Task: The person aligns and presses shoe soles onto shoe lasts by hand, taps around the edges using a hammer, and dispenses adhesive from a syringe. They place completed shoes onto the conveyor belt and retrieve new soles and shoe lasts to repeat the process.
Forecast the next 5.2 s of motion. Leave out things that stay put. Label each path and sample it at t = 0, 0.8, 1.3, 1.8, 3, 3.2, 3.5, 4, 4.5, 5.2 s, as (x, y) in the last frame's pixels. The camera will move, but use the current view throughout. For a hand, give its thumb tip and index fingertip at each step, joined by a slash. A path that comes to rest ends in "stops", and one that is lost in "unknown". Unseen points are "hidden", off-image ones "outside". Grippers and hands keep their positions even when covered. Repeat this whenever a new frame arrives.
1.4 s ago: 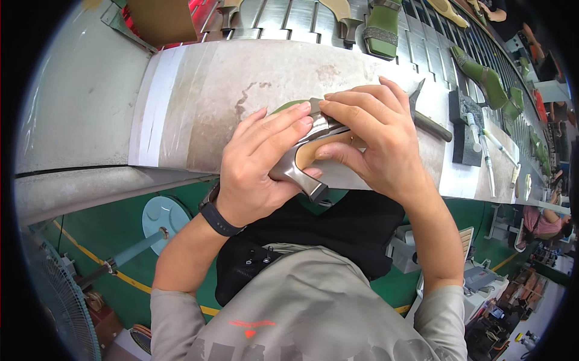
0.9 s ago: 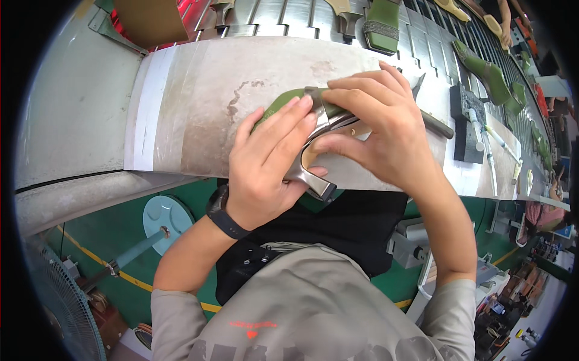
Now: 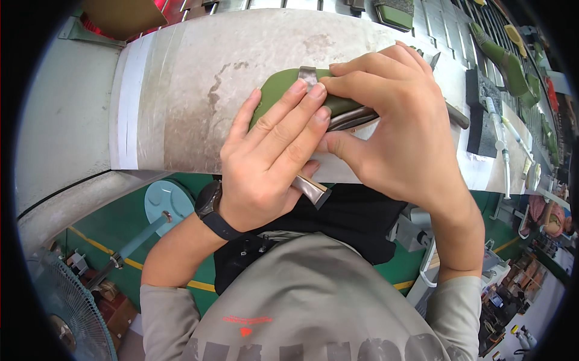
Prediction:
heeled sandal on green shoe last: (327, 110) (332, 102) (359, 103) (360, 104) (350, 99) (354, 96) (350, 101) (342, 108) (329, 110) (329, 113)
dark cobbler's hammer: (451, 110) (451, 110) (411, 106) (427, 189) (452, 111) (456, 75) (446, 150) (377, 209) (366, 225) (361, 230)
left hand: (311, 157)/(330, 106) (332, 125)/(335, 59) (369, 121)/(388, 36) (364, 126)/(394, 44) (348, 135)/(387, 45) (351, 135)/(382, 38) (350, 132)/(374, 33) (338, 137)/(360, 39) (323, 115)/(327, 69) (319, 107)/(324, 69)
right hand: (336, 135)/(333, 86) (360, 106)/(370, 57) (428, 119)/(427, 84) (419, 153)/(443, 129) (426, 84)/(418, 56) (433, 49)/(418, 40) (412, 128)/(405, 95) (338, 181)/(357, 139) (324, 200)/(343, 168) (320, 209)/(337, 181)

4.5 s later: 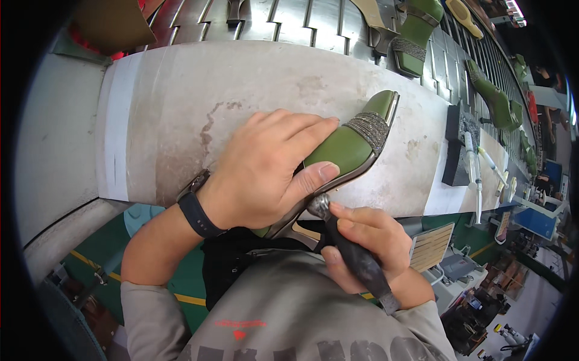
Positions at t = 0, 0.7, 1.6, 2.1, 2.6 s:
heeled sandal on green shoe last: (330, 161) (330, 163) (349, 153) (347, 128) (429, 251)
dark cobbler's hammer: (357, 257) (351, 262) (447, 166) (440, 127) (495, 347)
left hand: (325, 166)/(329, 117) (322, 158)/(327, 117) (346, 174)/(362, 99) (358, 151)/(355, 48) (442, 260)/(527, 182)
right hand: (323, 241)/(344, 217) (318, 247)/(338, 228) (410, 161)/(417, 139) (412, 102)/(406, 97) (482, 350)/(527, 300)

